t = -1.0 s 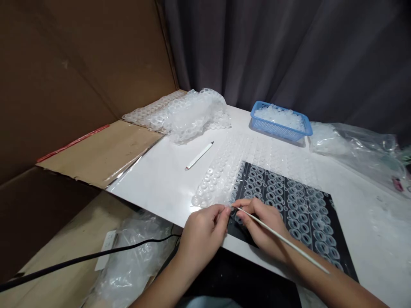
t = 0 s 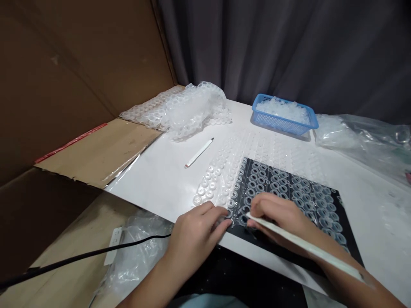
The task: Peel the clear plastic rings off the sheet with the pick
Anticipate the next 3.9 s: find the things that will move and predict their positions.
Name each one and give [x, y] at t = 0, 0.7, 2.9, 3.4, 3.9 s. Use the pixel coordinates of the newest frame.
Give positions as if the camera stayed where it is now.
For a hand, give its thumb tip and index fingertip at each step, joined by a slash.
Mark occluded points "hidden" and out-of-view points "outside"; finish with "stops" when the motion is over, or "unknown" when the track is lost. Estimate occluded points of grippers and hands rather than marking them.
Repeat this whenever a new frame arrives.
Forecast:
long white pick tool: [302, 245] [281, 247] hidden hidden [286, 202]
right hand: [252, 221]/[258, 225] [241, 223]/[238, 229] unknown

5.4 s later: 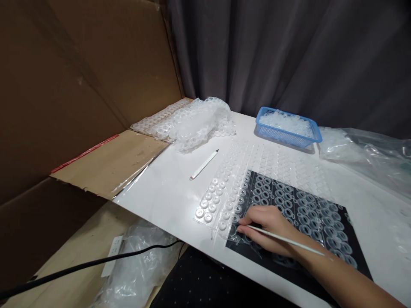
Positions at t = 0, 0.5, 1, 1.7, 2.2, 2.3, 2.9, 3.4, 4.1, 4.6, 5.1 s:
long white pick tool: [283, 239] [279, 250] [292, 229] [287, 230] [283, 230] [283, 231] [282, 237] [293, 226] [284, 232] [283, 243] [289, 243]
right hand: [240, 227]/[245, 232] [238, 228]/[243, 233] [249, 211]/[252, 211] [243, 219]/[245, 212] [240, 222]/[243, 216] [240, 223]/[243, 216] [239, 224]/[242, 221] [253, 204]/[255, 207] [244, 222]/[246, 223] [242, 219]/[241, 219] [248, 205]/[244, 203]

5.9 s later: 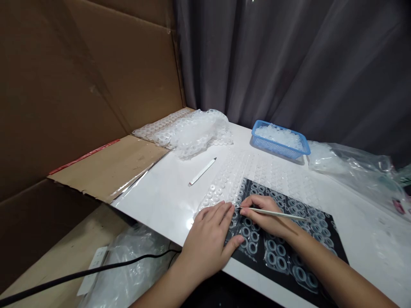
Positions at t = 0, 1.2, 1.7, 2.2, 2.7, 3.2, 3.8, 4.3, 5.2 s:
long white pick tool: [271, 212] [271, 210] [282, 201] [272, 188] [269, 193] [270, 207] [273, 188] [272, 197] [273, 184]
left hand: [242, 237]/[236, 208] [241, 235]/[237, 213] [239, 235]/[236, 213] [232, 186]/[239, 163] [235, 194]/[242, 168] [236, 197]/[242, 168] [240, 187]/[243, 169] [241, 190]/[243, 168] [241, 182]/[242, 169]
right hand: [241, 210]/[244, 213] [241, 204]/[243, 206] [257, 181]/[256, 186] [245, 191]/[247, 192] [245, 192]/[248, 195] [245, 193]/[245, 199] [247, 187]/[249, 189] [246, 188]/[246, 192] [247, 181]/[248, 182]

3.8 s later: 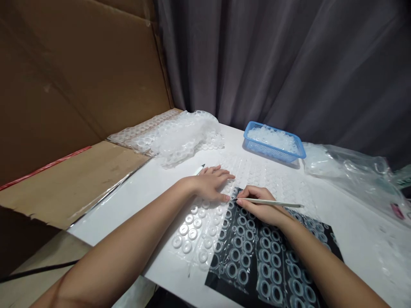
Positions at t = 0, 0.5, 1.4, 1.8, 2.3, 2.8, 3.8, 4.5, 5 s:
long white pick tool: [268, 202] [267, 214] [268, 197] [269, 197] [276, 199] [270, 197] [269, 180] [264, 193] [268, 180]
left hand: [231, 202]/[235, 178] [232, 204]/[235, 178] [233, 195]/[234, 178] [233, 195]/[234, 178] [234, 198]/[234, 179] [234, 197]/[234, 179] [235, 188]/[233, 182] [234, 183]/[233, 179] [231, 183]/[232, 179]
right hand: [239, 201]/[242, 203] [237, 202]/[238, 207] [239, 193]/[240, 195] [240, 193]/[240, 195] [251, 181]/[250, 184] [240, 194]/[241, 195] [243, 181]/[246, 184] [240, 187]/[242, 191] [244, 176]/[247, 180]

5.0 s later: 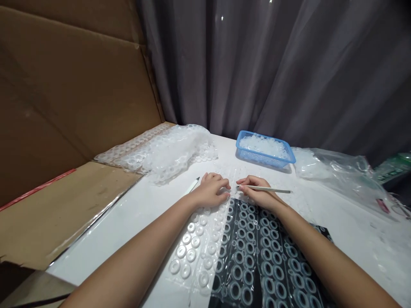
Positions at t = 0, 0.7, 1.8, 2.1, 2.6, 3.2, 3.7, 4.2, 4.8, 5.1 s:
long white pick tool: [264, 189] [261, 191] [260, 185] [260, 186] [263, 185] [259, 175] [258, 182] [265, 176] [258, 176] [257, 182]
left hand: [229, 195]/[229, 190] [230, 196]/[229, 191] [229, 196]/[235, 185] [229, 196]/[235, 186] [230, 196]/[234, 190] [232, 178]/[229, 178] [231, 178]/[232, 178] [231, 178]/[232, 178] [231, 178]/[235, 179] [232, 178]/[232, 180]
right hand: [241, 187]/[244, 190] [238, 191]/[241, 195] [239, 184]/[242, 187] [239, 185]/[241, 189] [247, 174]/[248, 176] [239, 177]/[244, 180] [238, 179]/[240, 184] [245, 168]/[246, 172] [239, 175]/[239, 178] [245, 169]/[244, 172]

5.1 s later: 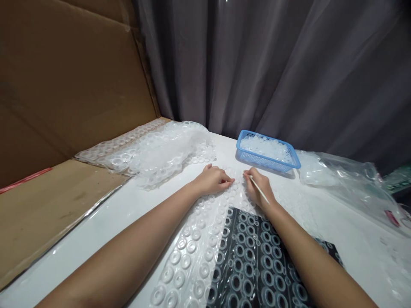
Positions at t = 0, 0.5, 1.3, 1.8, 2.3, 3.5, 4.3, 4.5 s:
long white pick tool: [259, 189] [263, 175] [262, 171] [262, 173] [260, 174] [259, 174] [255, 176] [259, 176]
right hand: [246, 174]/[245, 177] [241, 174]/[244, 179] [242, 168]/[246, 172] [241, 171]/[246, 174] [246, 165]/[247, 167] [241, 165]/[243, 168] [239, 170]/[239, 173] [239, 171]/[240, 173]

